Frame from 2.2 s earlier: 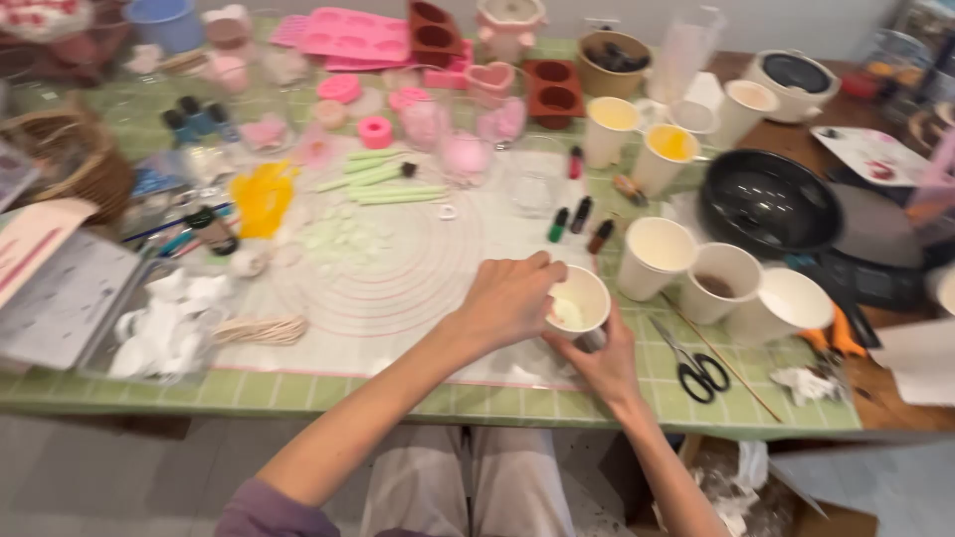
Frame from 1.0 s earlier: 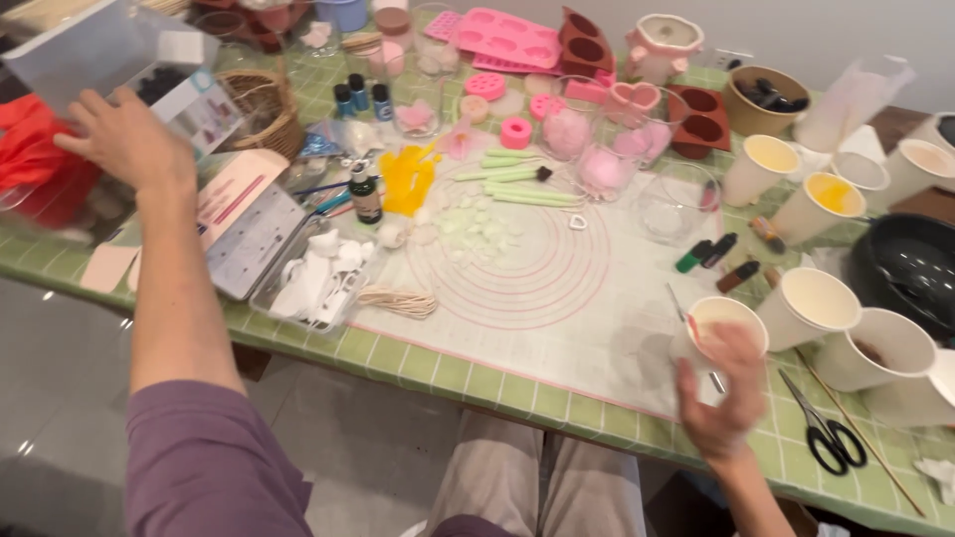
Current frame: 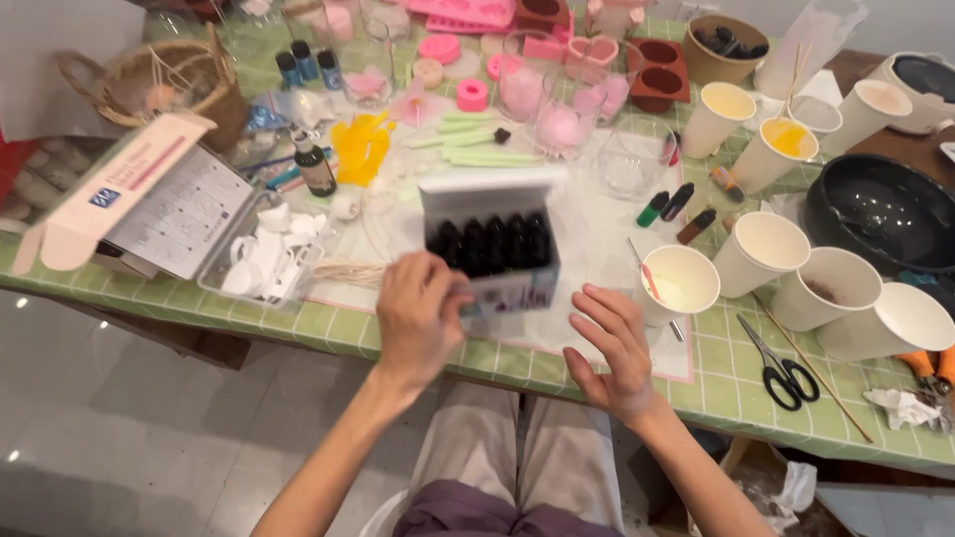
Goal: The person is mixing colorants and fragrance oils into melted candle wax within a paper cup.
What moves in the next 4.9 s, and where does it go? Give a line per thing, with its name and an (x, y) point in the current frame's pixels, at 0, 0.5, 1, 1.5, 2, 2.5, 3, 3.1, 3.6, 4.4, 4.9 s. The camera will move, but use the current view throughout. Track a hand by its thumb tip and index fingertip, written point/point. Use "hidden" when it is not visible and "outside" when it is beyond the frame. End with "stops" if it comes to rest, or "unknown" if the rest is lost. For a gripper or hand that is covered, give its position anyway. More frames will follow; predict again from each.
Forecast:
open box of dye bottles: (492, 251) (506, 300) (487, 300) stops
small dye bottle with teal label: hidden hidden hidden hidden (535, 292) (548, 314) (573, 293) (588, 307) (648, 378) (703, 248) (683, 200)
black bottle cap: hidden hidden hidden hidden hidden (542, 280) (574, 274) (596, 295) (675, 372) (748, 251) (786, 237)
left hand: (459, 290)/(453, 280) (465, 343)/(488, 312) (487, 308)/(497, 290) (538, 323)/(541, 307) (534, 282)/(533, 273) (533, 281)/(550, 275) (588, 324)/(575, 310) (596, 324)/(595, 312) (668, 386)/(662, 363) (708, 218)/(708, 245) (697, 200)/(697, 192)
right hand: (564, 341)/(574, 316) (547, 351)/(540, 331) (551, 356)/(534, 346) (569, 361)/(539, 351) (572, 359)/(541, 348) (565, 345)/(566, 311) (589, 345)/(592, 320) (639, 329)/(642, 307) (682, 369)/(680, 361) (817, 257)/(793, 238) (806, 252)/(808, 234)

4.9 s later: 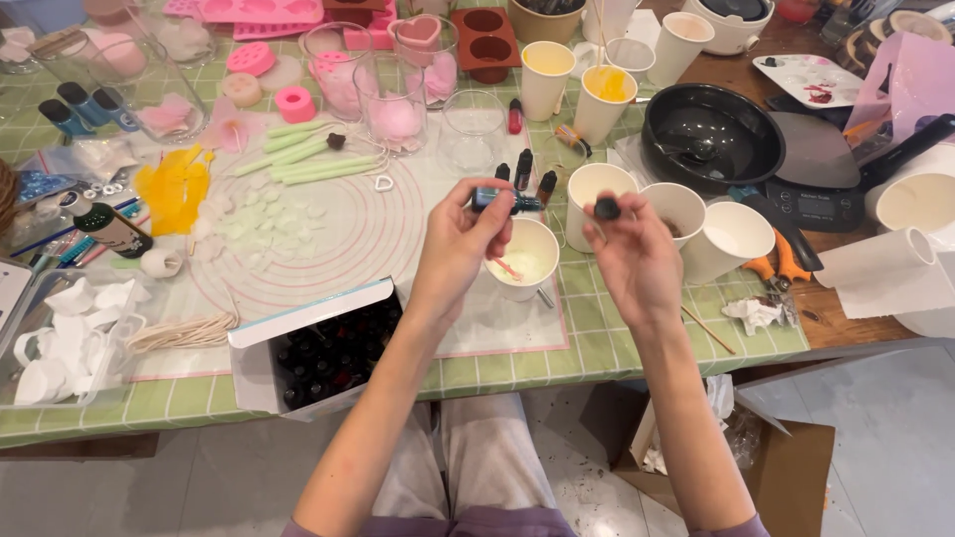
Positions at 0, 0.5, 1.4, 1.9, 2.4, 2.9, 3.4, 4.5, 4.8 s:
small dye bottle with teal label: (497, 200) (524, 215) (510, 234) (511, 233) (512, 233) (513, 231) (511, 229) (507, 237) (501, 238)
black bottle cap: (606, 207) (562, 289) (555, 298) (572, 277) (583, 259) (573, 264) (569, 259) (540, 249) (537, 254)
left hand: (506, 198)/(510, 188) (554, 224)/(520, 221) (535, 241)/(503, 243) (536, 240)/(503, 242) (539, 238)/(507, 242) (541, 240)/(507, 240) (540, 238)/(505, 238) (520, 229)/(519, 234) (513, 234)/(515, 231)
right hand: (626, 217)/(622, 200) (513, 310)/(553, 248) (508, 330)/(529, 259) (570, 292)/(564, 268) (589, 271)/(576, 252) (579, 272)/(568, 249) (576, 270)/(569, 249) (552, 261)/(549, 244) (602, 229)/(567, 195)

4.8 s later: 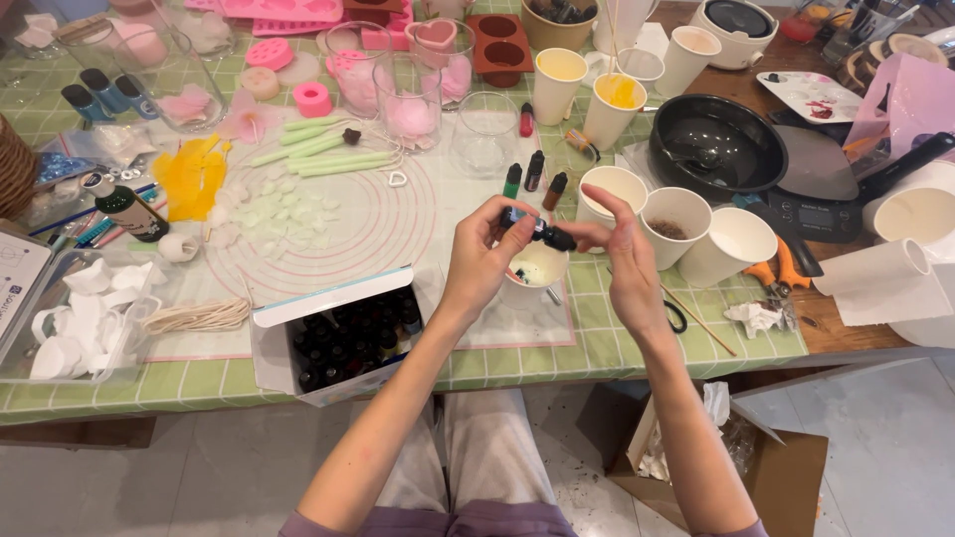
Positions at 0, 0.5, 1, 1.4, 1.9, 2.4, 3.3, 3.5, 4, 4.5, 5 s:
paper cup of wax: (536, 267) (536, 267) (536, 267) (536, 267) (536, 267) (536, 263) (584, 302) stops
small dye bottle with teal label: (524, 224) (530, 210) (536, 207) (533, 210) (537, 215) (461, 183) (519, 217) stops
black bottle cap: (560, 239) (577, 220) (570, 212) (572, 215) (579, 207) (435, 162) (521, 202) stops
pink stirring stick: (516, 273) (516, 273) (516, 273) (516, 273) (516, 273) (516, 273) (516, 273) (572, 308) (567, 297) (565, 310) (566, 309)
left hand: (534, 221)/(535, 219) (537, 200)/(540, 197) (546, 215)/(547, 194) (545, 220)/(548, 197) (544, 218)/(548, 200) (460, 183)/(477, 173) (558, 301)/(534, 284) (571, 315)/(562, 310) (552, 327)/(556, 309) (571, 316)/(565, 303) (570, 314)/(560, 307)
right hand: (623, 216)/(588, 186) (606, 213)/(573, 200) (580, 215)/(571, 206) (582, 192)/(591, 157) (581, 219)/(578, 200) (518, 310)/(554, 233) (564, 327)/(595, 265) (563, 328)/(591, 266) (559, 327)/(587, 265) stops

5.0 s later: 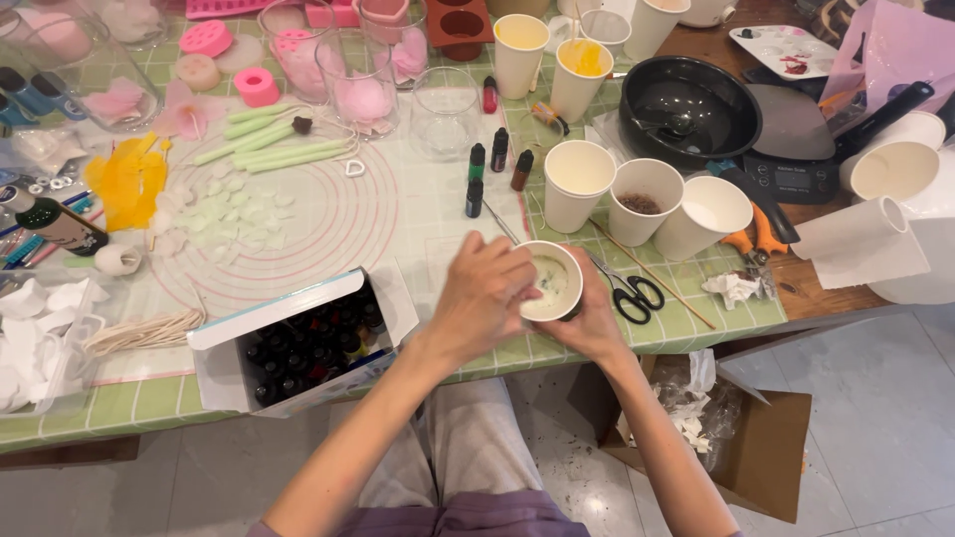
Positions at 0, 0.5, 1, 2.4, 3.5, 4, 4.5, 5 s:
pink stirring stick: (533, 292) (533, 289) (536, 290) (529, 274) (527, 266) (513, 275) (539, 296) (528, 274)
left hand: (535, 298)/(523, 292) (539, 297)/(524, 292) (541, 297)/(528, 289) (527, 267)/(521, 272) (533, 261)/(520, 262) (511, 274)/(496, 279) (542, 298)/(531, 294) (531, 275)/(524, 273)

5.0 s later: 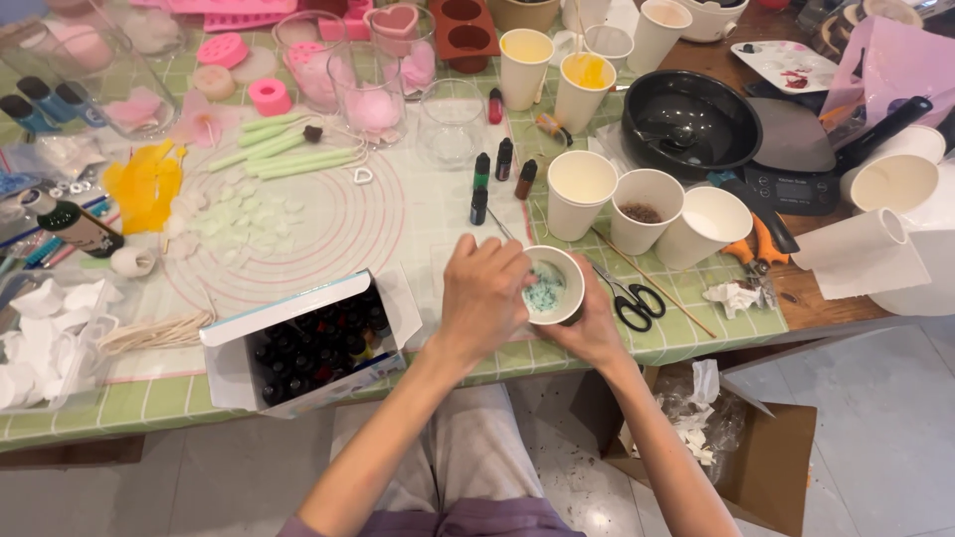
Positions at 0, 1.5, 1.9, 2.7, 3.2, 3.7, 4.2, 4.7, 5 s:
pink stirring stick: (530, 279) (547, 292) (540, 285) (533, 269) (527, 278) (521, 288) (539, 293) (536, 271) (542, 272)
left hand: (534, 280)/(527, 279) (553, 291)/(539, 288) (543, 282)/(532, 286) (535, 264)/(525, 263) (561, 296)/(565, 292) (522, 290)/(513, 283) (539, 295)/(527, 294) (537, 268)/(529, 268) (543, 270)/(535, 268)

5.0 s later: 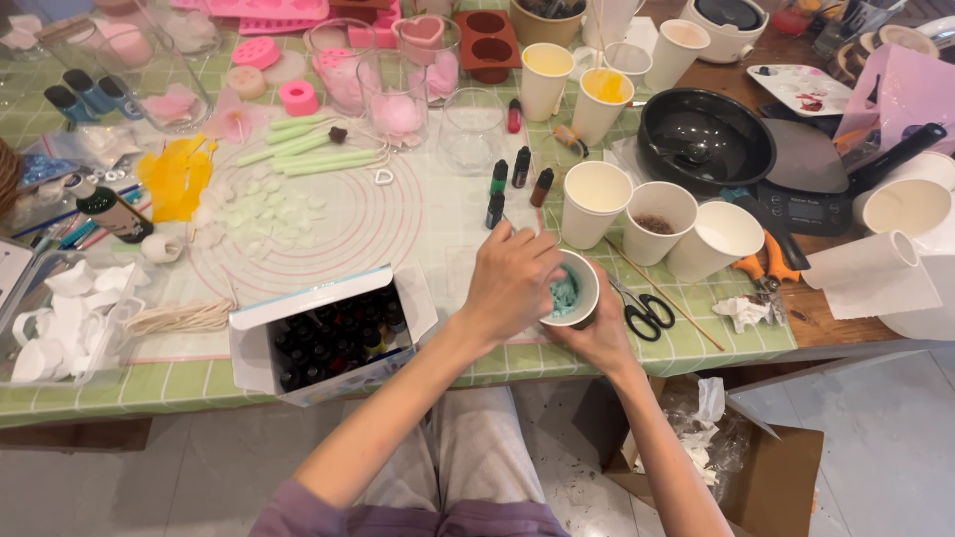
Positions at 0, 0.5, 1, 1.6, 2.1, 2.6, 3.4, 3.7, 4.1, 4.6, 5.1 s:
pink stirring stick: (557, 276) (573, 294) (549, 285) (571, 292) (553, 279) (539, 275) (575, 282) (581, 288) (565, 268) (568, 281) (565, 290)
left hand: (558, 274)/(551, 271) (572, 294)/(556, 292) (551, 290)/(544, 281) (572, 293)/(555, 290) (548, 286)/(547, 279) (543, 275)/(527, 273) (575, 282)/(567, 278) (573, 283)/(563, 281) (568, 267)/(559, 262) (568, 279)/(557, 281) (567, 287)/(558, 288)

